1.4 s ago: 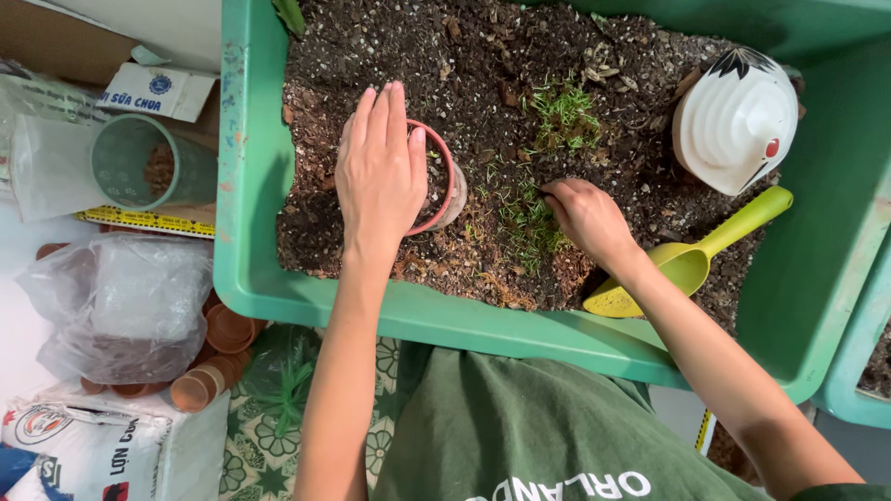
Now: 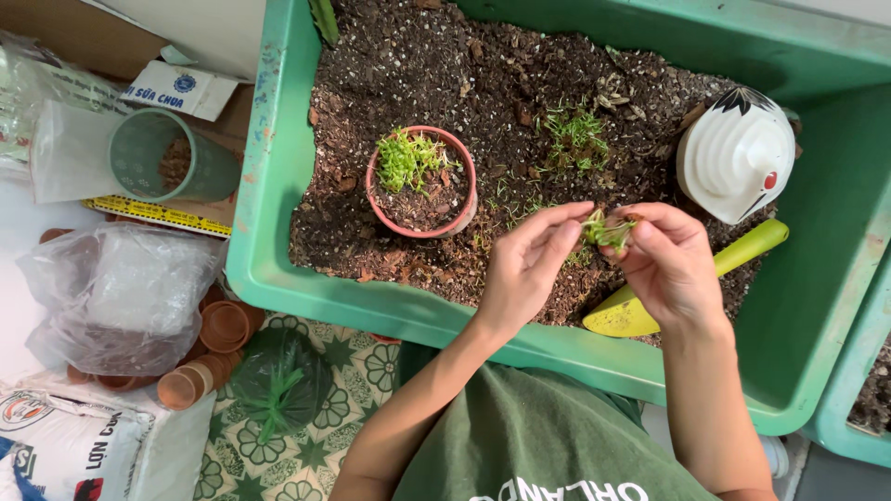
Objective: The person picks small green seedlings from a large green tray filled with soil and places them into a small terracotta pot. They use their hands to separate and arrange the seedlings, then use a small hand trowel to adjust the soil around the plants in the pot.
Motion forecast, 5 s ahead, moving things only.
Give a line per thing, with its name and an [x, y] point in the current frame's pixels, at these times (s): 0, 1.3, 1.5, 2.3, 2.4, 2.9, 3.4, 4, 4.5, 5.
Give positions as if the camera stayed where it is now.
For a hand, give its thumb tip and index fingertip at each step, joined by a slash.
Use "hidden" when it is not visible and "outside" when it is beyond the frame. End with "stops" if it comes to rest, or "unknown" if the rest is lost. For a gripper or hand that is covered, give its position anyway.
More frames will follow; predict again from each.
small green seedling clump: [607, 232] [368, 221] [371, 218] [385, 209] [381, 213] hidden hidden [385, 205] stops
small green seedling clump: hidden hidden hidden hidden hidden hidden hidden [548, 232] [548, 232] [527, 237]
left hand: [575, 227]/[590, 203] [365, 224]/[356, 207] [371, 225]/[369, 207] [391, 232]/[358, 186] [387, 234]/[356, 197] [381, 223]/[377, 206] [384, 222]/[382, 190] [440, 269]/[434, 227] [498, 266]/[493, 254] [499, 266]/[494, 253]
right hand: [643, 224]/[628, 212] [400, 259]/[392, 226] [396, 248]/[388, 227] [426, 254]/[427, 219] [426, 257]/[427, 219] [403, 274]/[401, 224] [406, 276]/[401, 218] [615, 160]/[612, 148] [561, 233]/[557, 224] [517, 252]/[521, 227]

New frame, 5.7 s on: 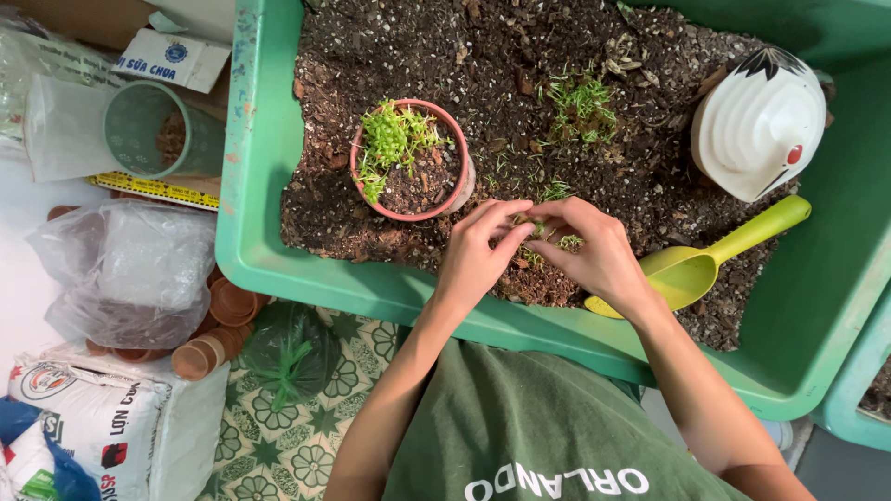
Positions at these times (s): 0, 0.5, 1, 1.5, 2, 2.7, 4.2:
small green seedling clump: [535, 228] [529, 224] [524, 224] [421, 146] [426, 131] [427, 140] [427, 140]
left hand: [528, 228]/[527, 204] [515, 224]/[513, 213] [475, 225]/[477, 213] [430, 246]/[429, 234] [417, 257]/[415, 245] [428, 260]/[426, 246] [406, 215]/[395, 185]
right hand: [534, 244]/[535, 209] [534, 251]/[538, 230] [540, 233]/[536, 214] [439, 155]/[434, 140] [445, 146]/[438, 112] [447, 151]/[440, 109] [548, 122]/[584, 85]

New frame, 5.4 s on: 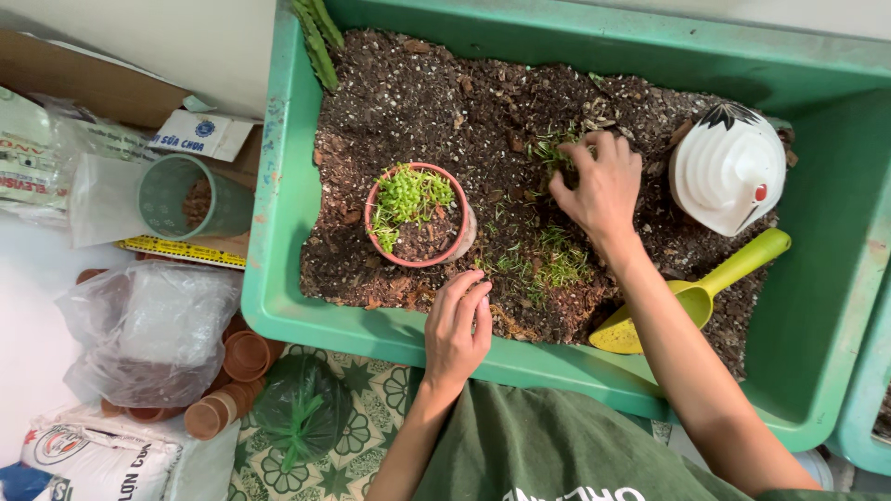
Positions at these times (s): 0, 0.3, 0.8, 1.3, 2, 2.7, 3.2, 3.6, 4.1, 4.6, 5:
small green seedling clump: [565, 157] [570, 161] [580, 169] [593, 179] [467, 234] [451, 232] [440, 231] [444, 228] [448, 225] [452, 221] [452, 208]
left hand: [484, 297]/[485, 283] [481, 298]/[482, 283] [478, 296]/[479, 284] [527, 271]/[520, 242] [463, 255]/[456, 235] [437, 226]/[440, 213] [426, 241]/[426, 230] [438, 234]/[438, 222] [453, 214]/[442, 201] [453, 231]/[438, 205] [450, 216]/[440, 209]
right hand: [559, 173]/[566, 151] [526, 159]/[541, 134] [533, 151]/[541, 137] [605, 173]/[599, 162] [483, 233]/[468, 235] [468, 220]/[466, 202] [453, 215]/[459, 204] [467, 217]/[472, 209] [471, 189]/[463, 179] [469, 235]/[458, 206] [465, 224]/[455, 196]

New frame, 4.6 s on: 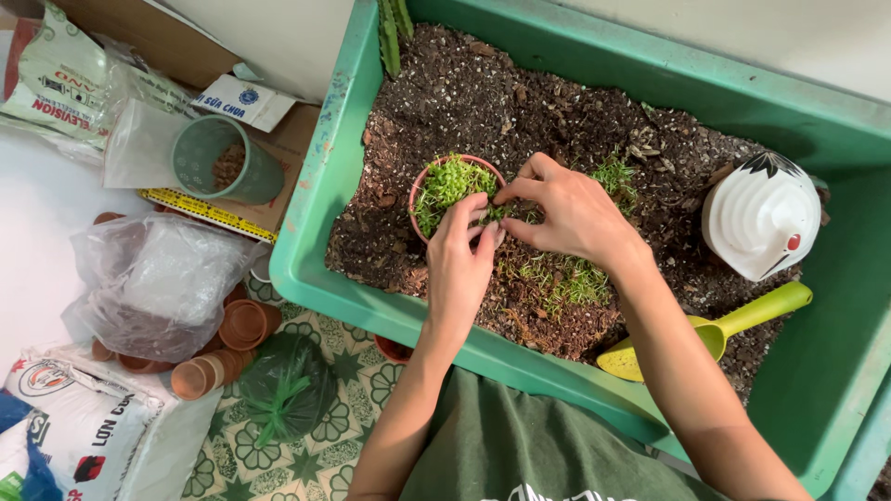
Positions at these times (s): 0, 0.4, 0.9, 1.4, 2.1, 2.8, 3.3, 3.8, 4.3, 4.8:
left hand: [493, 222]/[485, 195] [492, 209]/[485, 201] [482, 213]/[480, 201] [478, 212]/[467, 160] [506, 205]/[499, 149] [516, 139]/[496, 113] [518, 143]/[494, 125] [513, 140]/[487, 117] [510, 143]/[479, 101] [570, 279]/[568, 268]
right hand: [510, 228]/[504, 200] [507, 217]/[501, 190] [513, 216]/[513, 175] [489, 194]/[487, 160] [512, 205]/[520, 160] [521, 217]/[527, 180] [521, 221]/[524, 189] [522, 223]/[525, 192] [613, 210]/[617, 185] [677, 282]/[676, 276]

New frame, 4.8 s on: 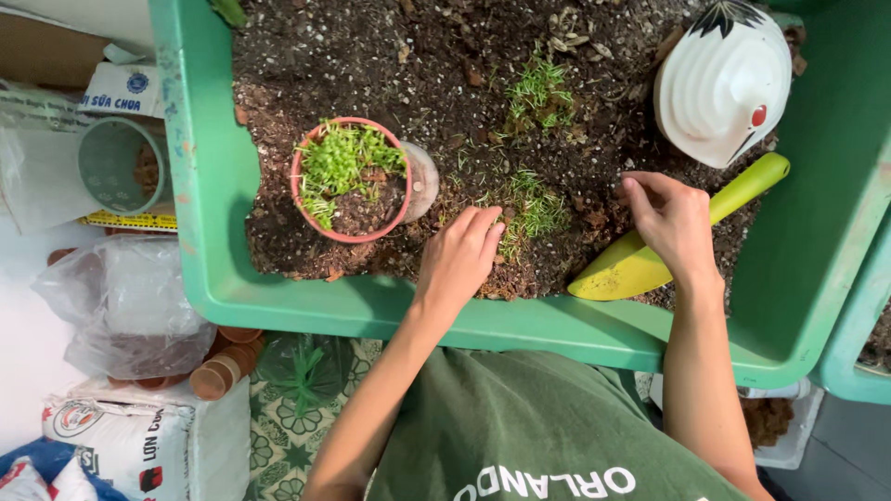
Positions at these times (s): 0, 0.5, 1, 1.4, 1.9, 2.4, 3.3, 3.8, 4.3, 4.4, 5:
small green seedling clump: [525, 212] [526, 214] [522, 210] [532, 210] [535, 213] [519, 200] [526, 204] [534, 210] [518, 207] [513, 212] [366, 202]
left hand: [501, 227]/[498, 212] [520, 221]/[519, 202] [516, 207]/[517, 202] [518, 211]/[522, 199] [509, 220]/[514, 206] [497, 215]/[501, 205] [506, 219]/[507, 208] [519, 230]/[517, 215] [506, 231]/[501, 214] [499, 236]/[494, 220] [347, 253]/[337, 242]
right hand: [630, 184]/[630, 175] [641, 170]/[635, 164] [639, 167]/[634, 162] [600, 184]/[591, 171] [547, 243]/[540, 189] [541, 224]/[538, 198] [542, 227]/[535, 213] [540, 229]/[544, 212] [525, 237]/[527, 201] [518, 234]/[519, 196] [376, 214]/[353, 190]

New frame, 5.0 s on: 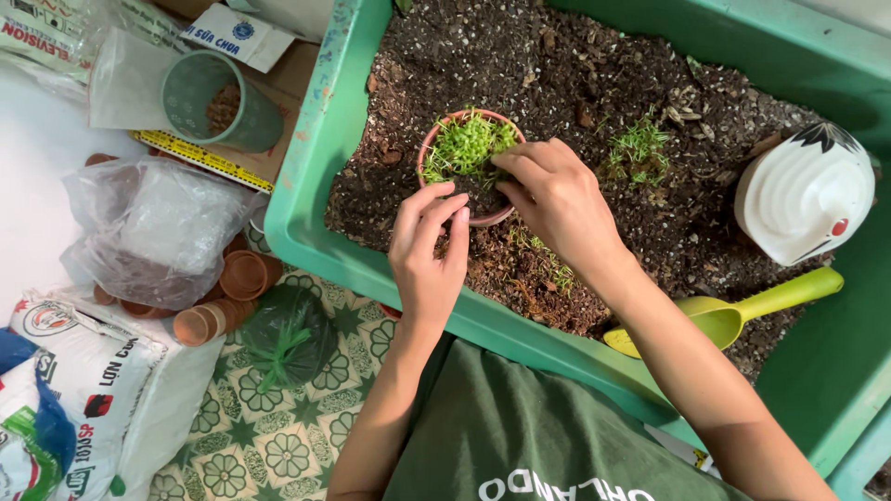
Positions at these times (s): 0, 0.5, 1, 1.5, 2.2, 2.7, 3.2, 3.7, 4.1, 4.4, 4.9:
small green seedling clump: [491, 173] [514, 169] [514, 169] [514, 169] [514, 169] [514, 169] [514, 169] hidden hidden hidden hidden
small green seedling clump: hidden [658, 157] [658, 157] [669, 166] [655, 166] [672, 185] [630, 235] [468, 206] [481, 198] stops
left hand: [463, 210]/[461, 196] [518, 198]/[513, 182] [493, 210]/[492, 192] [529, 289]/[534, 280] [511, 282]/[513, 273] [508, 281]/[511, 272] [626, 281]/[617, 217] [478, 225]/[469, 194] [490, 217]/[482, 183] [494, 214]/[483, 179] [455, 219]/[469, 188]
right hand: [501, 185]/[496, 155] [671, 160]/[689, 132] [635, 150]/[673, 139] [656, 175]/[671, 155] [638, 164]/[660, 152] [682, 191]/[692, 181] [665, 225]/[651, 217] [491, 209]/[490, 188] [518, 210]/[518, 178] [521, 200]/[522, 187] [528, 203]/[518, 196]

